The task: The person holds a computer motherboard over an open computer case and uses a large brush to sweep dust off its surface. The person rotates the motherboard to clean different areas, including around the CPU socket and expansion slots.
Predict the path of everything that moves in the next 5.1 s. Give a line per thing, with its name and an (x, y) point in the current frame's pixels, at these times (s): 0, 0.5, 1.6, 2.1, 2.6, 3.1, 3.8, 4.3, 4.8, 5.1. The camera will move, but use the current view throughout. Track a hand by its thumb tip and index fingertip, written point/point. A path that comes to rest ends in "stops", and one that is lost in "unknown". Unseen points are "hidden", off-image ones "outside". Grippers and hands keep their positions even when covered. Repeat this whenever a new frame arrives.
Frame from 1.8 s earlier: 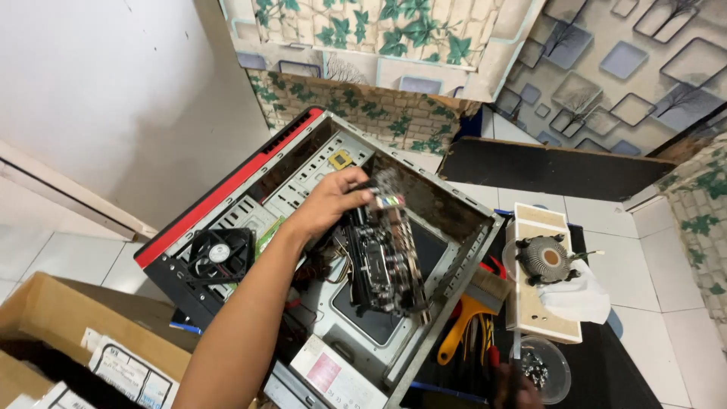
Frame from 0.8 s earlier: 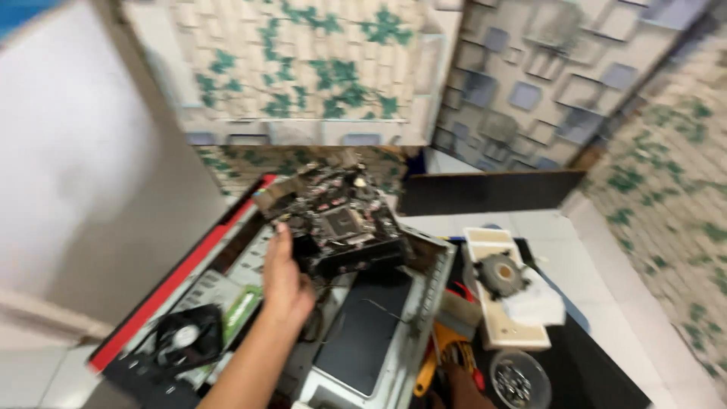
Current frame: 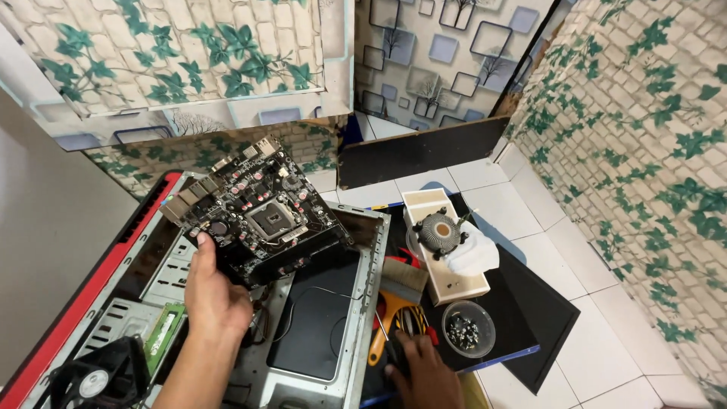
black computer motherboard: (257, 214) (260, 215) (259, 216) (251, 214) (244, 213) (249, 217) (250, 192) (284, 202) (283, 204) (252, 203)
wide orange-handled brush: (394, 303) (394, 303) (394, 303) (394, 303) (396, 310) (408, 305) (432, 206) (366, 163) (429, 164) (394, 253)
dark-handled screwdriver: (392, 352) (392, 345) (411, 335) hidden hidden hidden (394, 347) stops
left hand: (204, 235)/(205, 239) (204, 238)/(209, 241) (197, 240)/(214, 246) (189, 242)/(208, 252) (183, 242)/(200, 262) (188, 241)/(205, 252) (190, 234)/(186, 245) (262, 249)/(253, 227) (274, 266)/(288, 251) (262, 266)/(267, 260)
right hand: (386, 366)/(399, 331) (391, 370)/(393, 337) (411, 349)/(420, 305) (399, 346)/(386, 318) (374, 344)/(365, 309) (407, 346)/(400, 319) (462, 224)/(448, 226) (384, 167)/(373, 177) (439, 184)/(426, 185) (401, 288)/(391, 279)

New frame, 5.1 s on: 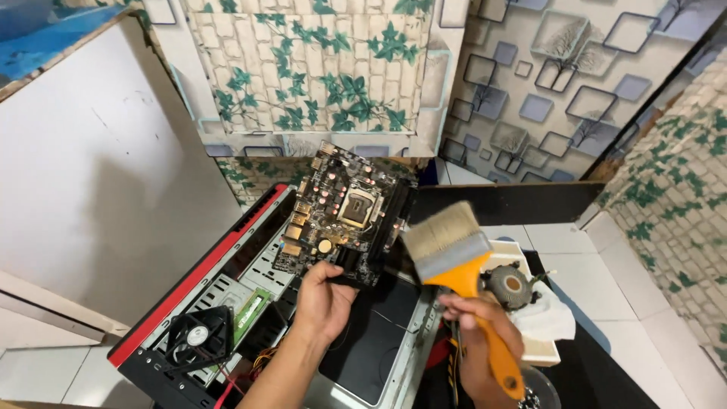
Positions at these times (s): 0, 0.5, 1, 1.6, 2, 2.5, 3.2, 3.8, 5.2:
black computer motherboard: (345, 216) (358, 213) (357, 216) (351, 214) (336, 215) (334, 213) (330, 213) (360, 224) (333, 219)
wide orange-handled brush: (466, 284) (427, 280) (424, 303) (430, 297) (409, 322) (430, 317) (464, 315) (490, 277) (418, 331)
left hand: (342, 271)/(347, 267) (345, 276)/(331, 283) (345, 276)/(343, 271) (343, 274)/(341, 259) (333, 268)/(345, 255) (333, 269)/(336, 258) (328, 268)/(330, 258) (347, 279)/(340, 277) (333, 273)/(338, 254)
right hand: (468, 317)/(459, 306) (428, 305)/(414, 300) (432, 326)/(419, 323) (431, 323)/(417, 316) (420, 339)/(403, 324) (438, 340)/(426, 324) (493, 318)/(490, 323) (499, 310)/(509, 308) (443, 346)/(442, 346)

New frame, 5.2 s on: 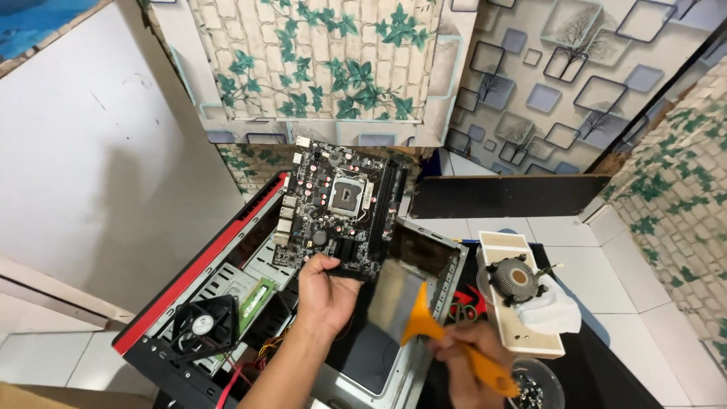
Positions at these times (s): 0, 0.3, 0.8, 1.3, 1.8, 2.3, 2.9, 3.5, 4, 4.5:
black computer motherboard: (340, 209) (340, 207) (368, 215) (371, 215) (374, 214) (372, 223) (379, 227) (375, 228) (390, 238) (394, 244)
wide orange-handled brush: (426, 324) (430, 331) (454, 300) (381, 307) (405, 332) (456, 310) (412, 318) (423, 331) (503, 302) (464, 301)
left hand: (339, 264)/(345, 244) (339, 262)/(344, 241) (353, 257)/(351, 256) (325, 238)/(362, 258) (324, 236)/(327, 250) (327, 236)/(322, 241) (332, 236)/(335, 241) (327, 237)/(323, 239) (345, 241)/(339, 243) (353, 246)/(342, 250)
right hand: (451, 339)/(450, 339) (456, 346)/(455, 345) (475, 332)/(480, 324) (400, 352)/(402, 333) (401, 344)/(406, 331) (440, 315)/(443, 301) (395, 314)/(405, 328) (409, 328)/(421, 347) (502, 300)/(508, 287) (450, 309)/(443, 302)

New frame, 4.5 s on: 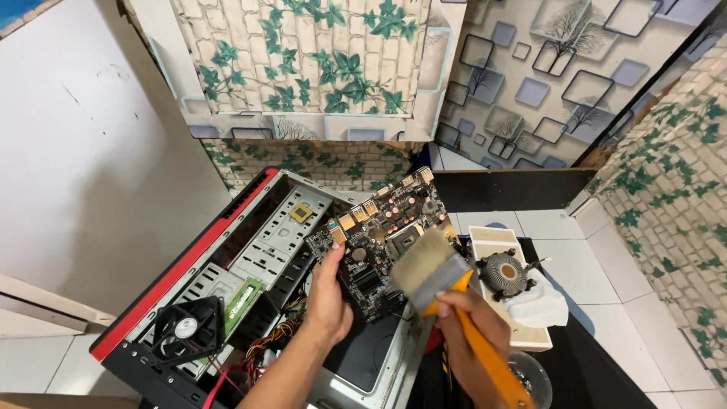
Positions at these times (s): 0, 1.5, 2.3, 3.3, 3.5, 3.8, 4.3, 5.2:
black computer motherboard: (384, 243) (376, 228) (371, 228) (378, 233) (375, 233) (371, 234) (375, 236) (370, 233)
wide orange-handled brush: (454, 301) (427, 309) (418, 321) (414, 326) (430, 312) (462, 307) (450, 319) (487, 301)
left hand: (342, 246)/(331, 249) (341, 257)/(335, 272) (323, 242)/(319, 243) (331, 245)/(326, 243) (329, 245)/(323, 245) (325, 246)/(319, 242) stops
right hand: (441, 310)/(434, 302) (409, 311)/(403, 306) (412, 320)/(399, 320) (404, 338)/(400, 336) (414, 330)/(404, 326) (451, 319)/(440, 314) (443, 330)/(431, 323) (473, 308)/(461, 300)

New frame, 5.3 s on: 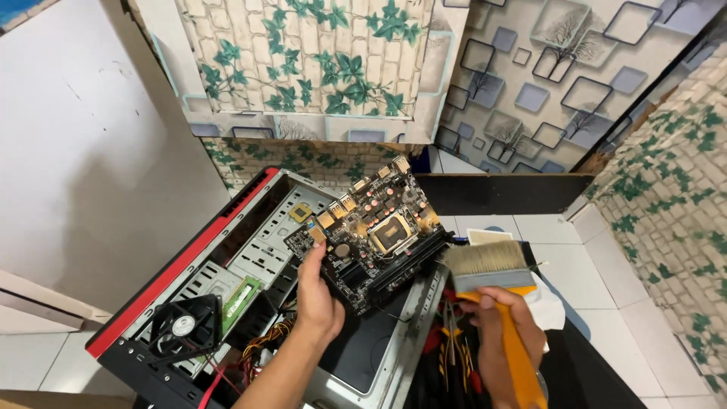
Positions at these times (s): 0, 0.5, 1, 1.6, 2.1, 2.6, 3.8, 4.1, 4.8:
black computer motherboard: (369, 234) (365, 231) (359, 229) (360, 230) (353, 230) (340, 222) (370, 235) stops
wide orange-handled brush: (500, 299) (478, 304) (428, 334) (447, 309) (403, 343) (413, 329) (478, 304) (464, 300) (469, 304)
left hand: (323, 246)/(314, 246) (318, 243)/(309, 241) (306, 237)/(298, 250) (308, 238)/(299, 248) (306, 238)/(299, 247) (296, 235)/(289, 252) (320, 243)/(316, 237) (324, 248)/(322, 242) (320, 247)/(316, 241)
right hand: (482, 299)/(472, 290) (461, 313)/(452, 309) (416, 340)/(406, 339) (443, 327)/(424, 320) (401, 353)/(382, 348) (400, 350)/(391, 341) (455, 322)/(457, 301) (440, 318)/(438, 300) (449, 324)/(443, 314)

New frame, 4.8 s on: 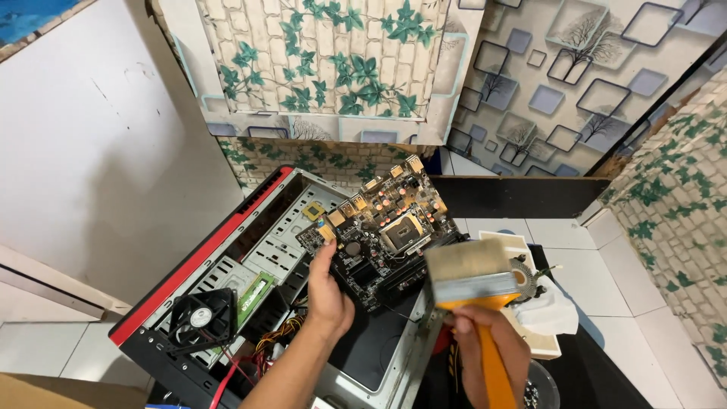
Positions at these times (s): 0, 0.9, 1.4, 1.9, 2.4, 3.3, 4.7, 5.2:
black computer motherboard: (382, 235) (398, 250) (397, 244) (391, 239) (391, 239) (391, 244) (387, 240) (372, 228)
wide orange-handled brush: (479, 304) (443, 310) (403, 314) (424, 320) (410, 317) (396, 308) (394, 323) (419, 357)
left hand: (333, 245)/(328, 240) (357, 248)/(341, 255) (351, 244)/(351, 254) (345, 240)/(343, 241) (327, 241)/(325, 243) (326, 240)/(336, 242) (323, 240)/(331, 237) (307, 241)/(302, 246)
right hand: (459, 323)/(454, 314) (431, 326)/(440, 314) (387, 335)/(388, 327) (416, 341)/(437, 324) (406, 333)/(401, 306) (393, 331)/(379, 315) (397, 347)/(386, 342) (412, 360)/(401, 357)

